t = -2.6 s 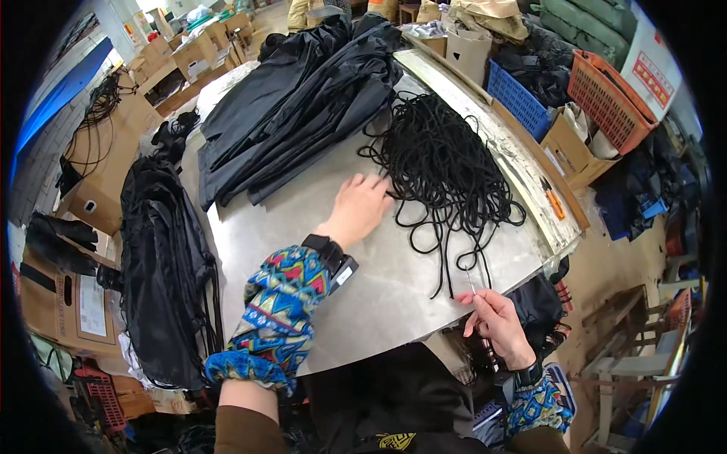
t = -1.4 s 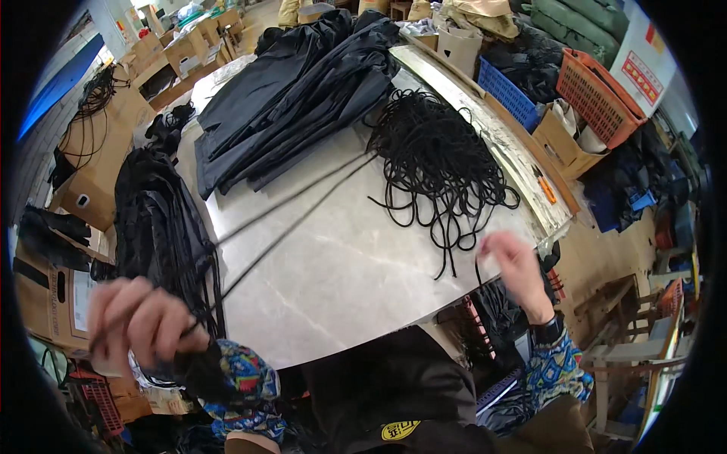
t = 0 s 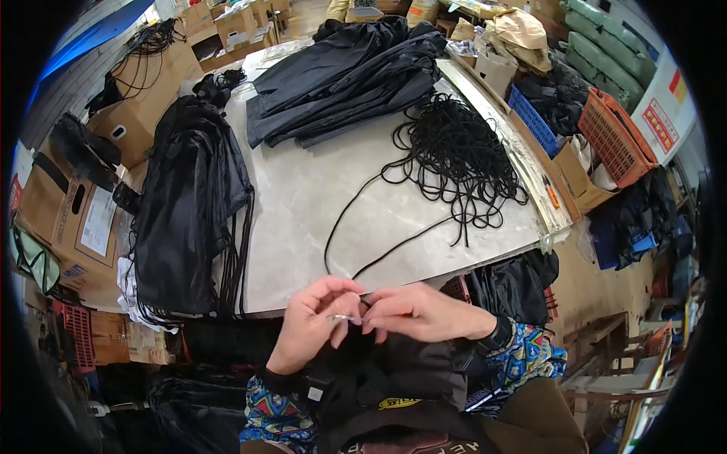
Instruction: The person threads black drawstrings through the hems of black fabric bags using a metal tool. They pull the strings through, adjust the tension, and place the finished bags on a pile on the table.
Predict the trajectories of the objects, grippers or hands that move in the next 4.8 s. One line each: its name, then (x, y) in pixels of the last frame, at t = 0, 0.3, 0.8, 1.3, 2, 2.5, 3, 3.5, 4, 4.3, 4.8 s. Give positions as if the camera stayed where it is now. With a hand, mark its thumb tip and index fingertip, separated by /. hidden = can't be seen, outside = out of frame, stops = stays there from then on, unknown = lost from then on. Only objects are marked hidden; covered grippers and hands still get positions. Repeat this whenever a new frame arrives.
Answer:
thin metal threading tool: (344, 318) (493, 177) (371, 295) (510, 181) (397, 332) (448, 327) (379, 291) (370, 287) (379, 308) (409, 227) (419, 257)
black drawstring: (332, 244) (342, 280) (347, 241) (308, 237) (355, 280) (338, 304) (399, 265) (398, 261) (398, 269) (396, 269) (409, 255)
left hand: (351, 300)/(358, 289) (231, 331)/(236, 322) (344, 299)/(348, 281) (212, 277)/(219, 281) (314, 262)/(325, 258) (274, 261)/(282, 255) (345, 290)/(352, 283) (351, 295)/(354, 285) (353, 271)/(357, 264) (402, 216)/(403, 214) (289, 105)/(287, 107)
right hand: (382, 323)/(374, 330) (504, 195)/(500, 197) (405, 302)/(396, 308) (514, 187)/(512, 190) (418, 328)/(414, 333) (467, 321)/(461, 325) (399, 308)/(382, 294) (397, 308)/(377, 286) (407, 316)/(392, 305) (433, 288)/(429, 286) (434, 267)/(431, 257)

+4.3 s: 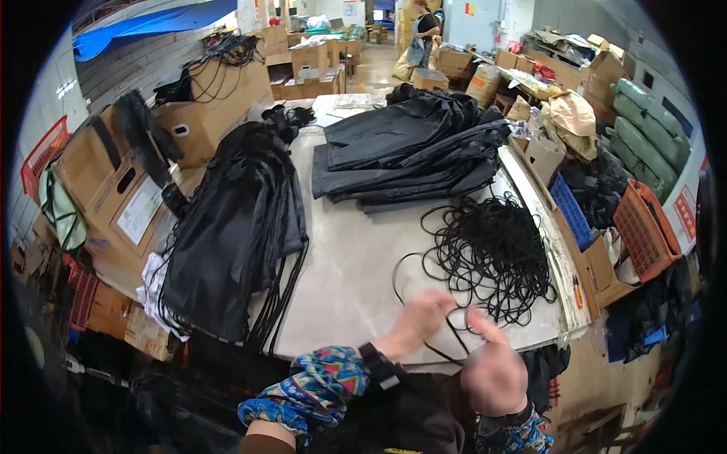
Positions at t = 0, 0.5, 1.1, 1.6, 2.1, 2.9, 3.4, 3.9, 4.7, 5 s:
thin metal threading tool: (463, 320) (453, 339) (473, 326) (475, 348) (463, 352) (434, 361) (427, 371) (439, 371) (428, 367) (424, 371)
black drawstring: (437, 350) (445, 335) (456, 343) (452, 367) (453, 365) (450, 361) (449, 362) (449, 362) (453, 368) (451, 371)
black fabric bag: (386, 134) (392, 136) (394, 198) (418, 284) (414, 297) (414, 297) (414, 297) (414, 297) (425, 299) (431, 293)
left hand: (451, 302)/(451, 299) (362, 162)/(360, 163) (397, 291)/(404, 276) (416, 363)/(418, 338) (397, 360)/(398, 343) unknown
right hand: (471, 374)/(467, 371) (464, 350)/(464, 341) (476, 340)/(472, 338) (478, 364)/(467, 362) (469, 366)/(457, 366) (442, 377)/(433, 377) (437, 383)/(428, 381) (448, 386)/(439, 388) (433, 382)/(423, 386) (421, 385)/(416, 385)

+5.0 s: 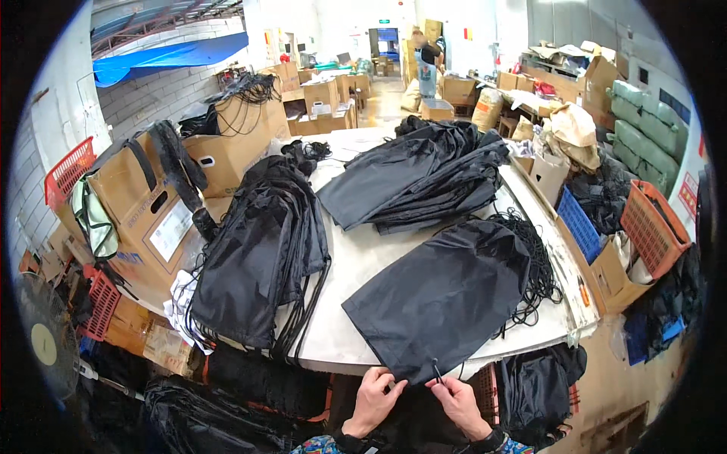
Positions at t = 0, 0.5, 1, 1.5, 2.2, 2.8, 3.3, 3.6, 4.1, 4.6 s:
thin metal threading tool: (436, 371) (430, 370) (436, 373) (445, 370) (432, 325) (441, 365) (436, 371) (438, 373) (439, 371) (451, 362)
black drawstring: (461, 370) (458, 372) (458, 370) (463, 364) (460, 357) (458, 350) (468, 351) (467, 350) (468, 351) (464, 366)
black fabric bag: (437, 297) (437, 296) (441, 295) (444, 297) (424, 298) (427, 299) (427, 294) (423, 295) (423, 294) (423, 286)
left hand: (406, 382)/(393, 378) (421, 380)/(412, 378) (421, 377)/(419, 373) (424, 372)/(423, 381) (420, 359)/(425, 365) (411, 356)/(418, 360) (415, 354)/(418, 358) (418, 357)/(420, 362) (421, 357)/(426, 359) (426, 352)/(428, 361)
right hand: (434, 384)/(429, 386) (423, 383)/(430, 391) (430, 382)/(434, 381) (436, 377)/(440, 375) (443, 340)/(444, 328) (438, 370)/(436, 369) (450, 385)/(452, 375) (448, 386)/(450, 376) (448, 383)/(450, 372) (477, 377)/(475, 371)

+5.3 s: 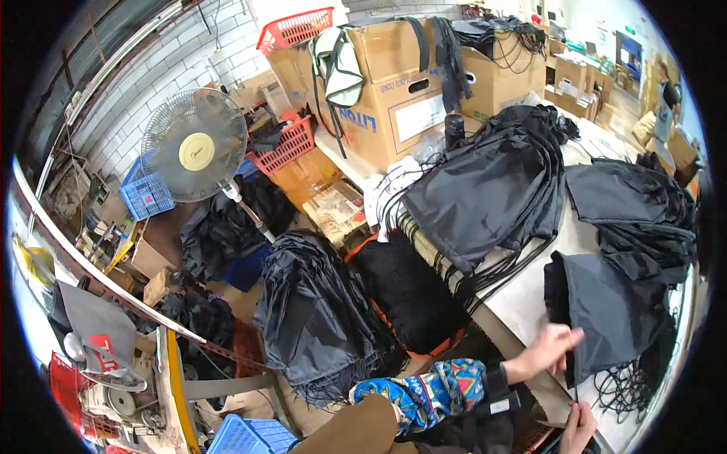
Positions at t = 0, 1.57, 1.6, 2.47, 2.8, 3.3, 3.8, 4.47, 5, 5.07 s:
thin metal threading tool: (576, 394) hidden hidden (581, 377) (574, 396) (572, 395) (570, 414) (566, 401) hidden hidden
black drawstring: hidden (541, 395) (539, 398) (572, 391) (568, 411) (567, 404) hidden hidden (663, 376) hidden
black fabric bag: (613, 309) (592, 287) (592, 291) (609, 307) (611, 307) (606, 304) (605, 320) (623, 322) (656, 338) (643, 343)
left hand: (581, 328)/(571, 350) (521, 287)/(528, 285) (519, 293)/(530, 290) (572, 369)/(571, 376) (580, 363)/(576, 369) (578, 371)/(574, 376) (579, 394)/(566, 404) (588, 356)/(582, 364) (578, 399)/(573, 395) (578, 387)/(572, 384)

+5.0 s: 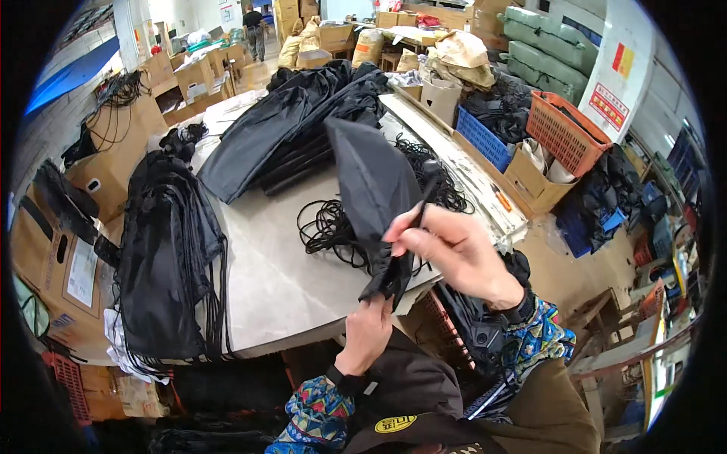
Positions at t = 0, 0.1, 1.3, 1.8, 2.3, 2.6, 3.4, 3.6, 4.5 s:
thin metal threading tool: (425, 199) (472, 185) (413, 268) (388, 271) (367, 273) hidden hidden hidden (389, 210)
black drawstring: (416, 221) hidden hidden (271, 341) hidden hidden (293, 239) (301, 262) (379, 251)
black fabric bag: (377, 199) (384, 202) (343, 240) (355, 257) (292, 269) (212, 308) (182, 308) (198, 307) (302, 241)
tangled bunch of black cords: (426, 193) (426, 193) (426, 193) (426, 193) (426, 193) (400, 189) (401, 192) (416, 190) (416, 190)
left hand: (390, 299)/(383, 300) (376, 295)/(370, 299) (346, 307)/(346, 298) (258, 345)/(231, 314) (209, 315)/(206, 295) (145, 352)/(143, 332) (107, 362)/(110, 345) (131, 349)/(125, 337) (316, 282)/(315, 267)
right hand: (410, 234)/(397, 233) (489, 197)/(470, 195) (425, 267)/(421, 272) (496, 243)/(494, 234) (387, 288)/(381, 273) (384, 219)/(381, 214) (426, 157)/(425, 157) (464, 154)/(464, 154) (408, 239)/(412, 231)

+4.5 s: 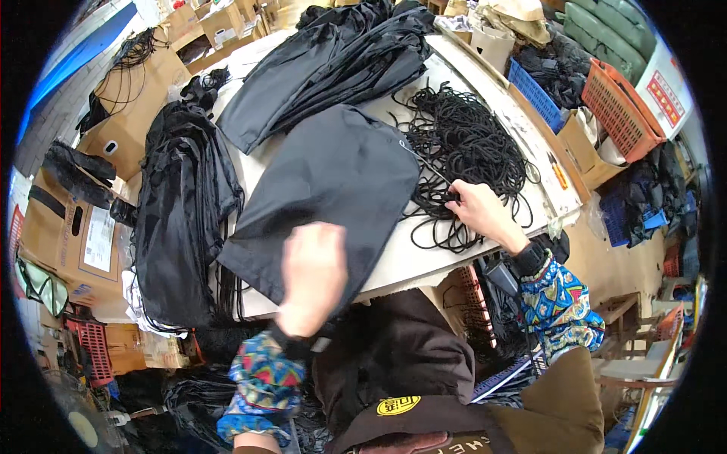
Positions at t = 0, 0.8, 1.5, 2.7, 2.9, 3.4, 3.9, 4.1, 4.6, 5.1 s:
thin metal threading tool: (429, 167) (408, 208) (473, 140) (422, 193) (429, 198) (492, 136) (426, 199) (468, 111) (457, 169) (486, 149)
black drawstring: (413, 213) (395, 188) (392, 186) hidden hidden hidden hidden hidden hidden hidden
black fabric bag: (324, 199) (324, 199) (305, 202) (270, 225) (270, 225) (280, 219) (302, 175) (308, 173) (312, 184) (312, 184)
tangled bunch of black cords: (468, 148) (468, 148) (468, 148) (458, 152) (455, 159) (452, 158) (452, 153) (449, 153) (461, 147) (461, 147)
left hand: (338, 247)/(337, 229) (394, 233)/(391, 230) (338, 260)/(336, 236) (405, 224)/(401, 210) (372, 209)/(374, 200) (326, 244)/(300, 223) (300, 210)/(304, 193) (308, 230)/(308, 206) (389, 261)/(389, 249) outside
right hand: (449, 204)/(454, 193) (427, 229)/(418, 203) (469, 169)/(462, 176) (425, 222)/(422, 211) (437, 225)/(434, 221) (495, 167)/(494, 162) (445, 227)/(444, 198) (481, 135)/(477, 128) (483, 211)/(485, 206) (505, 178)/(504, 177)

